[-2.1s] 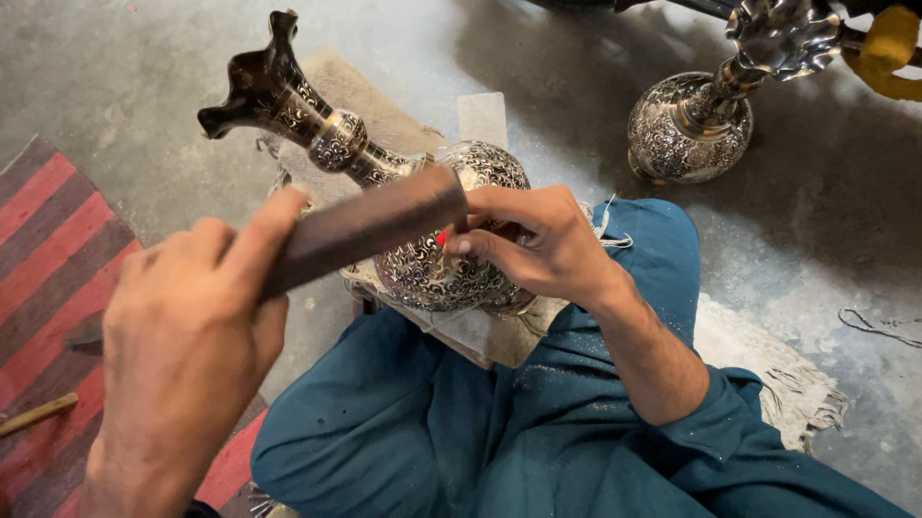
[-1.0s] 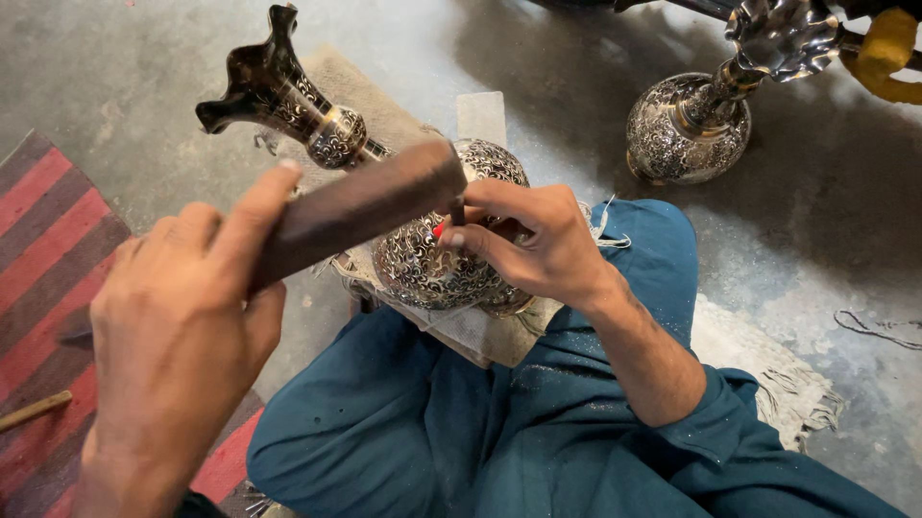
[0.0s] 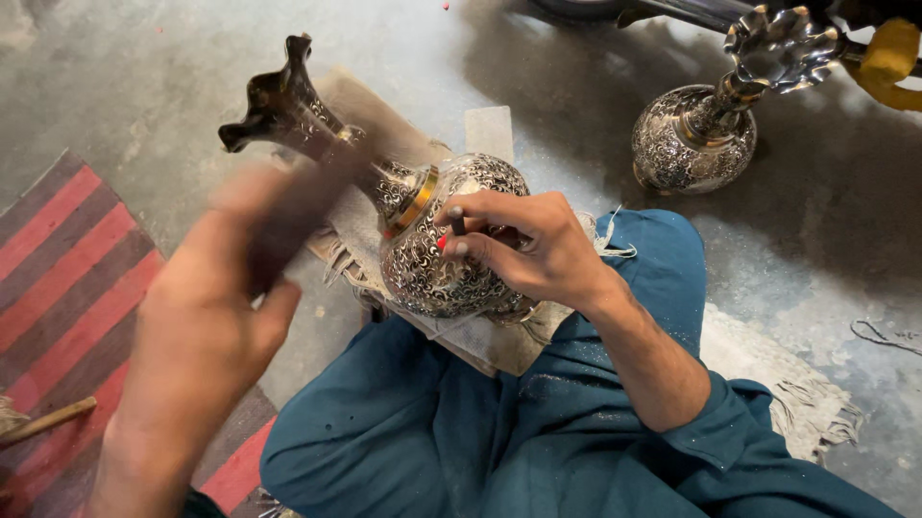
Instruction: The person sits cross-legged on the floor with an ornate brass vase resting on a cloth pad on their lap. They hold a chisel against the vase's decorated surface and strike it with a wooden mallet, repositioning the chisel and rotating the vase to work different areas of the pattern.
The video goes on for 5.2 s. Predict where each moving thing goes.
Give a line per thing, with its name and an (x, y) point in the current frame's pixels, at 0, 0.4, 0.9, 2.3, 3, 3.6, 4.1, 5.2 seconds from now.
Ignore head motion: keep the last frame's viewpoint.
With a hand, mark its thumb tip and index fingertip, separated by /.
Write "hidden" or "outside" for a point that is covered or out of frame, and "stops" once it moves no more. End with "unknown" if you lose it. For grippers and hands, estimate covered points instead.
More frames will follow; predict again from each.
dark wooden mallet: (288, 219) (237, 179) (318, 231) (463, 408) (463, 408) (463, 408) (467, 395) (403, 408)
small metal chisel with red tape: (457, 227) (455, 226) (453, 225) (661, 223) (671, 187) (640, 257) (524, 193) (449, 251)
left hand: (282, 282)/(291, 182) (274, 267)/(220, 151) (278, 282)/(280, 178) (392, 158)/(321, 130) (401, 150)/(350, 119) (381, 182)/(335, 150) (497, 419)/(465, 401) (435, 399)/(369, 389)
right hand: (460, 243)/(443, 213) (458, 241)/(443, 210) (457, 241)/(441, 209) (646, 215)/(662, 215) (646, 175)/(662, 184) (630, 267)/(620, 264) (536, 202)/(519, 195) (468, 260)/(432, 247)

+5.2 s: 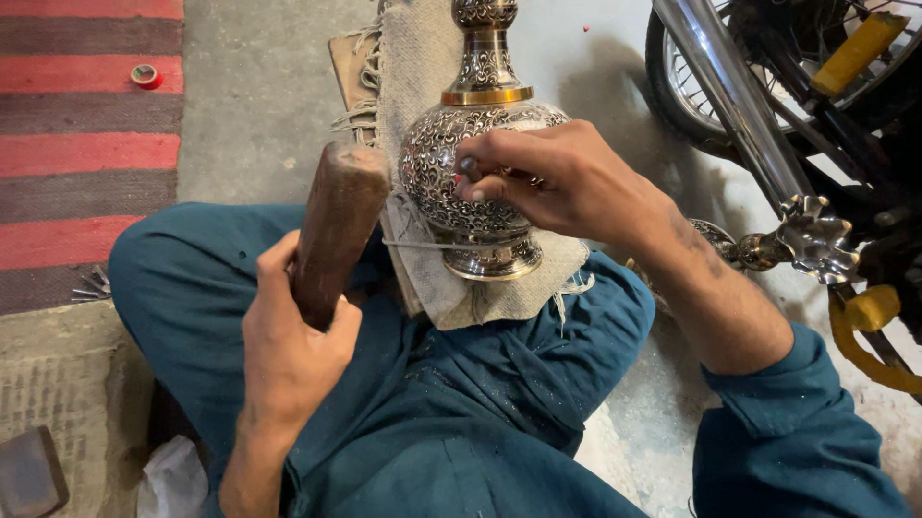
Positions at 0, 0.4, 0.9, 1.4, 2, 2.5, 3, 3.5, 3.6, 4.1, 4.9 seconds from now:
dark wooden mallet: (331, 252) (351, 221) (357, 222) (313, 213) (300, 204) (320, 185) (302, 183) (335, 185) (330, 191) (306, 266) (289, 196)
small metal chisel with red tape: (468, 171) (469, 176) (474, 177) (463, 169) (459, 169) (460, 167) (458, 165) (456, 155) (469, 146) (580, 154) (515, 179)
left hand: (344, 293)/(298, 233) (318, 264)/(300, 185) (311, 257)/(310, 173) (304, 259)/(283, 170) (300, 239)/(251, 150) (303, 237)/(315, 151) (320, 241)/(273, 139) (294, 235)/(294, 133) (295, 247)/(286, 148) (387, 305)/(348, 259) (313, 266)/(285, 198)
right hand: (476, 193)/(458, 154) (476, 196)/(456, 163) (475, 197)/(455, 168) (472, 191)/(449, 161) (469, 190)/(445, 155) (469, 190)/(448, 154) (467, 191)/(452, 159) (462, 183)/(443, 149) (479, 162)/(465, 135) (554, 167)/(566, 134) (501, 186)/(511, 157)

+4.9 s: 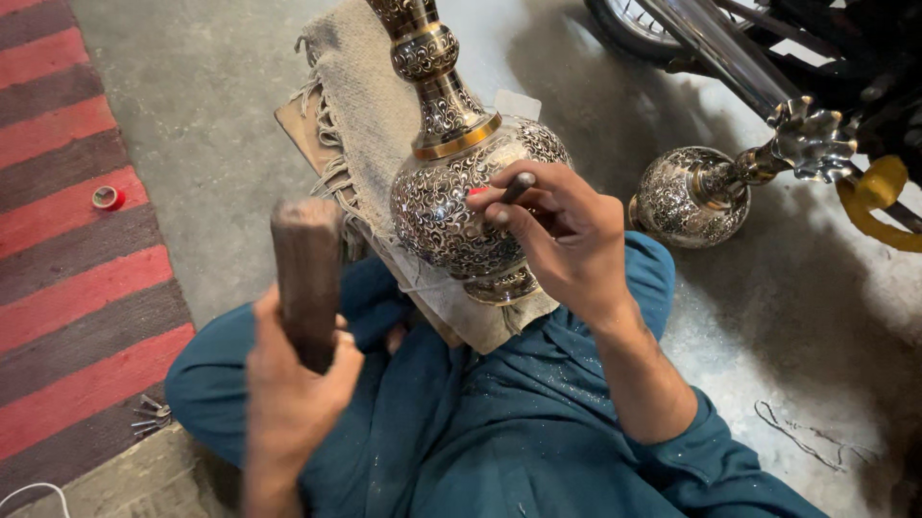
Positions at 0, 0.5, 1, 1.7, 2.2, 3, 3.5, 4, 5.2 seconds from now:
dark wooden mallet: (310, 295) (339, 180) (368, 168) (374, 134) (367, 141) (334, 185) (335, 153) (330, 184) (336, 173)
small metal chisel with red tape: (511, 194) (508, 188) (511, 188) (506, 187) (506, 187) (497, 202) (491, 195) (484, 198) (503, 198)
left hand: (346, 335)/(297, 284) (282, 269)/(284, 127) (303, 210)/(359, 79) (296, 201)/(337, 47) (278, 192)/(329, 65) (282, 177)/(327, 112) (302, 218)/(306, 69) (276, 204)/(322, 116) (253, 229)/(299, 104)
right hand: (500, 205)/(501, 176) (495, 200)/(499, 172) (491, 200)/(499, 169) (487, 203)/(494, 169) (490, 204)/(496, 167) (487, 204)/(491, 175) (482, 206)/(480, 174) (485, 210)/(474, 177) (486, 210)/(493, 180)

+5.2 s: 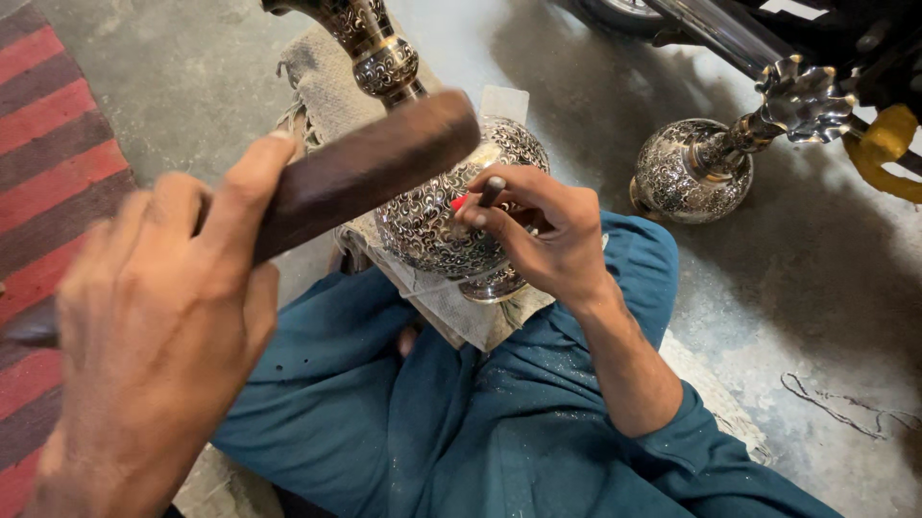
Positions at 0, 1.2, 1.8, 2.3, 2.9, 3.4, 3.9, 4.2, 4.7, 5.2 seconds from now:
dark wooden mallet: (317, 194) (330, 195) (312, 144) (325, 177) (339, 169) (331, 168) (324, 170) (317, 156) (304, 295) (302, 203)
small metal chisel with red tape: (487, 197) (479, 205) (476, 203) (487, 196) (481, 196) (480, 195) (478, 196) (479, 198) (503, 175) (493, 191)
left hand: (247, 255)/(270, 135) (242, 197)/(301, 124) (241, 187)/(288, 117) (272, 250)/(267, 144) (264, 192)/(308, 95) (240, 180)/(304, 103) (254, 173)/(302, 96) (253, 224)/(265, 94) (378, 285)/(334, 265) (303, 265)/(272, 197)
right hand: (473, 211)/(474, 181) (470, 216)/(466, 190) (471, 216)/(463, 181) (471, 213)/(474, 178) (464, 212)/(467, 180) (464, 211)/(466, 175) (462, 210)/(462, 178) (471, 207)/(468, 176) (491, 199)/(486, 160) (483, 204)/(482, 176)

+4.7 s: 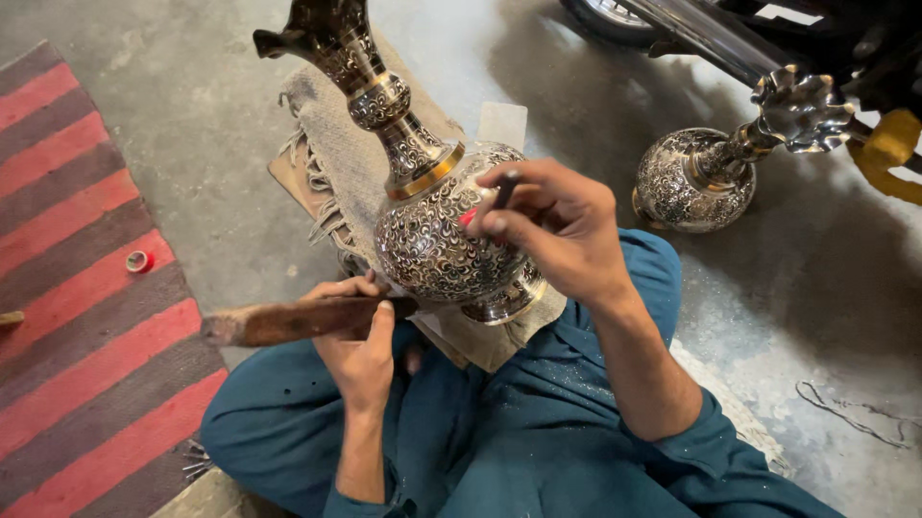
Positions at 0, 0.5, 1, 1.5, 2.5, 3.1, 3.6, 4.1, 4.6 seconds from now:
dark wooden mallet: (310, 319) (305, 231) (330, 169) (325, 208) (324, 199) (292, 204) (311, 313) (327, 261) (295, 165)
small metal chisel with red tape: (501, 197) (492, 214) (490, 217) (487, 218) (476, 219) (497, 203) (501, 199) (476, 202) (474, 199)
left hand: (383, 306)/(338, 289) (308, 291)/(275, 227) (298, 258)/(286, 130) (268, 241)/(295, 143) (265, 221)/(293, 135) (247, 247)/(260, 164) (385, 308)/(342, 281) (353, 299)/(329, 263) (247, 224)/(258, 107)
right hand: (490, 221)/(484, 183) (482, 226)/(481, 200) (474, 232)/(477, 202) (473, 233)/(473, 194) (469, 237)/(462, 201) (488, 218)/(484, 185) (488, 221)/(487, 181) (469, 220)/(465, 189) (466, 216)/(461, 183)

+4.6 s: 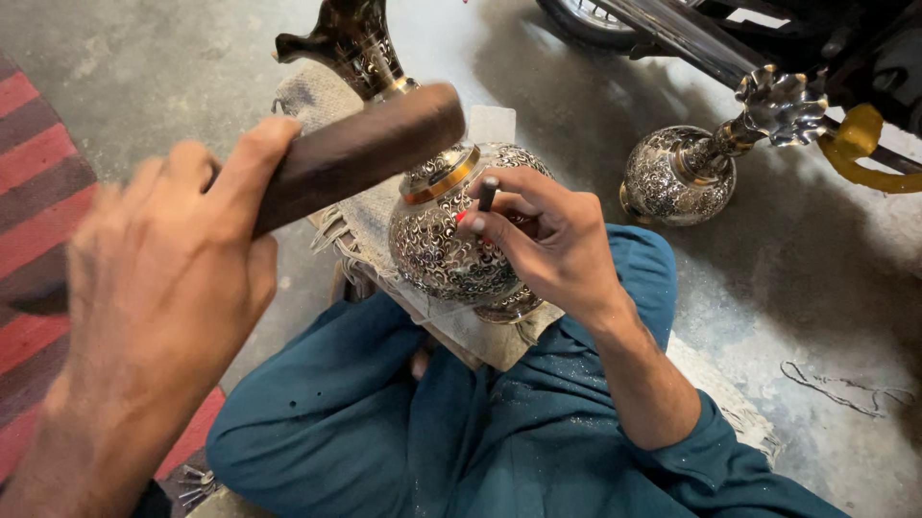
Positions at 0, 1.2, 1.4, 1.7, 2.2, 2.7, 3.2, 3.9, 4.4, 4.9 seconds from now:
dark wooden mallet: (310, 173) (325, 181) (328, 183) (315, 148) (305, 118) (340, 184) (330, 145) (312, 171) (413, 413) (494, 402)
small metal chisel with red tape: (486, 201) (481, 200) (482, 202) (479, 201) (476, 205) (472, 206) (474, 202) (501, 189) hidden hidden
left hand: (260, 235)/(275, 114) (284, 214)/(306, 112) (284, 205)/(315, 122) (288, 217)/(297, 109) (288, 212)/(287, 108) (293, 213)/(289, 112) (289, 229)/(271, 110) (258, 265)/(236, 170) (435, 449)/(412, 395) (303, 322)/(270, 276)
right hand: (477, 219)/(473, 186) (474, 221)/(469, 180) (475, 221)/(470, 180) (473, 223)/(466, 184) (469, 228)/(461, 186) (470, 227)/(460, 190) (470, 222)/(460, 183) (496, 202)/(489, 170) outside (675, 478)/(738, 511)

